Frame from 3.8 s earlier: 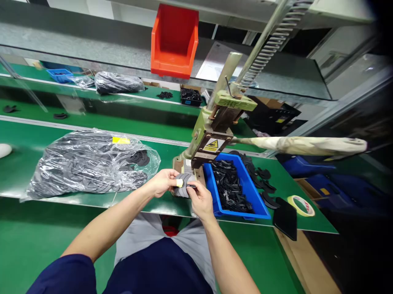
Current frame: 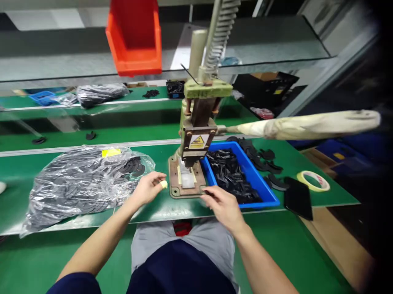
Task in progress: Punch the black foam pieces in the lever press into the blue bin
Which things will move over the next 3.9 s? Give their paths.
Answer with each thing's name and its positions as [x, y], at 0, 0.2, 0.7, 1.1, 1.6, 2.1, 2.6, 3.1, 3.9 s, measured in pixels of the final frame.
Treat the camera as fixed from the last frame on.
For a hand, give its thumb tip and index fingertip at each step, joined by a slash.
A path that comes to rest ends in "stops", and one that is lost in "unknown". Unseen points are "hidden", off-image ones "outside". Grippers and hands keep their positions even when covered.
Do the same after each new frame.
tape-wrapped press lever: [301, 126] [301, 126] [301, 126] [301, 126] [301, 126] [301, 126] [301, 126] [260, 163] [234, 169]
black plastic clip: [203, 192] [192, 208] [190, 217] [188, 217] [185, 209] [180, 173] [186, 170] stops
left hand: [164, 184]/[166, 178] [191, 210]/[193, 204] [185, 218]/[187, 218] [183, 216]/[184, 216] [179, 210]/[186, 206] [176, 175]/[178, 176] [178, 173]/[185, 173] [177, 175]/[185, 173] [141, 174]/[138, 171]
right hand: [204, 194]/[202, 191] [190, 209]/[189, 208] [191, 219]/[191, 216] [188, 220]/[190, 217] [187, 208]/[187, 209] [203, 206]/[200, 211] [234, 196]/[228, 194] [283, 191]/[264, 184] [231, 199]/[238, 206]

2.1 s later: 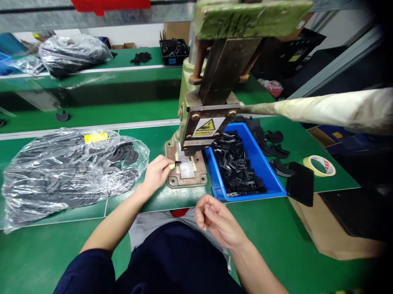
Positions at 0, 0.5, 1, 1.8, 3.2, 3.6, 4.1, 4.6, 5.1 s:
tape-wrapped press lever: [319, 109] [319, 109] [308, 166] [249, 163] [251, 162] [253, 163] [253, 163] [250, 162] [248, 162]
black plastic clip: [177, 163] [184, 157] stops
curved black foam piece: hidden hidden hidden [129, 157] [175, 161] [176, 161] [175, 157] [174, 162] [174, 162]
left hand: [172, 165]/[175, 166] [175, 162]/[182, 161] [174, 164]/[183, 161] [132, 163]/[128, 160] [183, 160]/[175, 159] [178, 162]/[175, 160] [178, 161]/[176, 157] [156, 157]/[157, 155] [127, 156]/[126, 152]
right hand: [205, 206]/[201, 208] [245, 198]/[236, 192] unknown

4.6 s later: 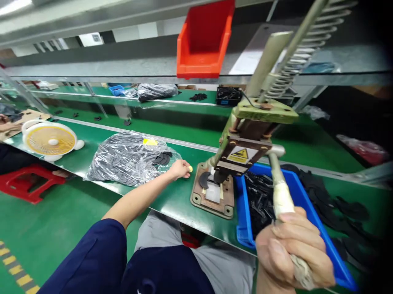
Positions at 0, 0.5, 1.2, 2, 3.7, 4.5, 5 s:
tape-wrapped press lever: [282, 198] [279, 197] [281, 199] [283, 198] [286, 197] outside outside
black plastic clip: [215, 181] [215, 181] [215, 181] [215, 181] [215, 181] [205, 185] [202, 206]
curved black foam piece: [204, 179] [204, 179] [204, 179] [204, 179] [204, 179] [199, 183] [202, 200]
curved black foam piece: hidden [166, 154] [170, 164] [188, 163] [207, 170] [199, 180] [204, 199]
left hand: [188, 170]/[190, 169] [166, 161]/[166, 158] [165, 165]/[167, 165] [184, 169]/[184, 165] [210, 178]/[205, 174] [201, 187]/[200, 181] [202, 204]/[211, 200]
right hand: [266, 234]/[276, 248] [267, 235]/[279, 251] [267, 236]/[275, 249] [269, 235]/[277, 247] [267, 237]/[275, 247] [222, 194]/[219, 192] [202, 209]/[197, 215]

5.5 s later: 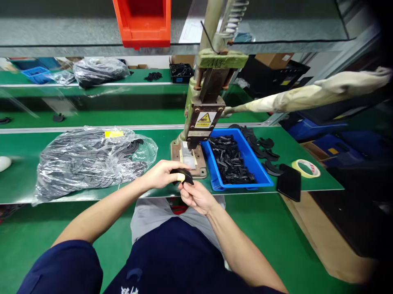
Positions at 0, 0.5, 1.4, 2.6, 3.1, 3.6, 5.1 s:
black plastic clip: [184, 180] [187, 179] [189, 181] hidden hidden [91, 121] [91, 121]
curved black foam piece: [183, 176] [189, 175] [188, 180] hidden hidden [91, 120] [91, 120]
curved black foam piece: [184, 174] [191, 173] [189, 177] hidden hidden [91, 120] [91, 120]
left hand: [186, 177]/[190, 170] [186, 179]/[189, 176] [182, 182]/[183, 182] unknown
right hand: [183, 183]/[180, 188] [189, 183]/[182, 189] [188, 190]/[182, 182] [192, 179]/[192, 172] unknown

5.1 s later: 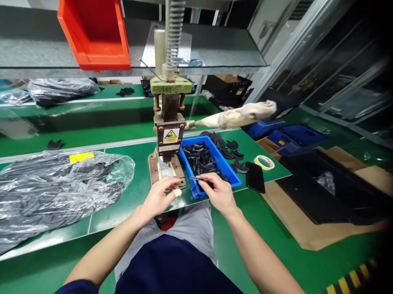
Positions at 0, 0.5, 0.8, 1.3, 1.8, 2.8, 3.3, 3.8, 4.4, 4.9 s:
tape-wrapped press lever: [233, 118] [233, 118] [233, 118] [233, 118] [233, 118] [233, 118] [207, 157] [205, 157] stops
black plastic clip: [196, 178] [181, 205] [176, 206] [169, 201] [158, 184] [164, 164] stops
left hand: [179, 190]/[182, 183] [172, 210]/[177, 208] [168, 210]/[173, 209] [165, 206]/[166, 202] [159, 186]/[162, 187] [156, 171]/[164, 167] [156, 171]/[165, 168] [117, 176]/[119, 176] [109, 178]/[109, 173] [107, 174]/[109, 177]
right hand: [201, 181]/[198, 177] [185, 209]/[186, 202] [181, 212]/[183, 204] [172, 198]/[173, 199] [174, 195]/[173, 202] [256, 149]/[250, 127] [205, 180]/[208, 184] [205, 183]/[211, 190] [204, 184]/[208, 191] [204, 184]/[207, 190]

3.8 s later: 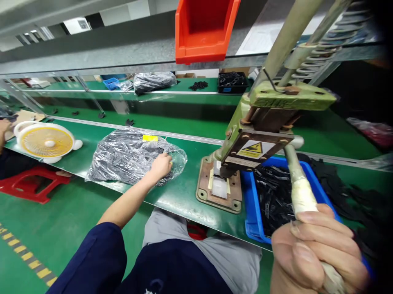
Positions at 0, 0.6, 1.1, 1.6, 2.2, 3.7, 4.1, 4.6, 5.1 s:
curved black foam piece: hidden [160, 154] [161, 155] [182, 162] [214, 170] [212, 171] stops
curved black foam piece: hidden hidden hidden hidden hidden hidden [183, 169] [188, 168] [191, 174]
left hand: [170, 163]/[172, 163] [163, 162]/[165, 157] [164, 158]/[164, 161] [185, 164]/[181, 163] [220, 176]/[212, 171] [212, 176]/[212, 172] [182, 162]/[184, 160] [182, 168]/[183, 162] [184, 173]/[186, 173]
right hand: [299, 242]/[302, 255] [296, 242]/[296, 253] [295, 241]/[297, 252] [295, 241]/[296, 250] unknown

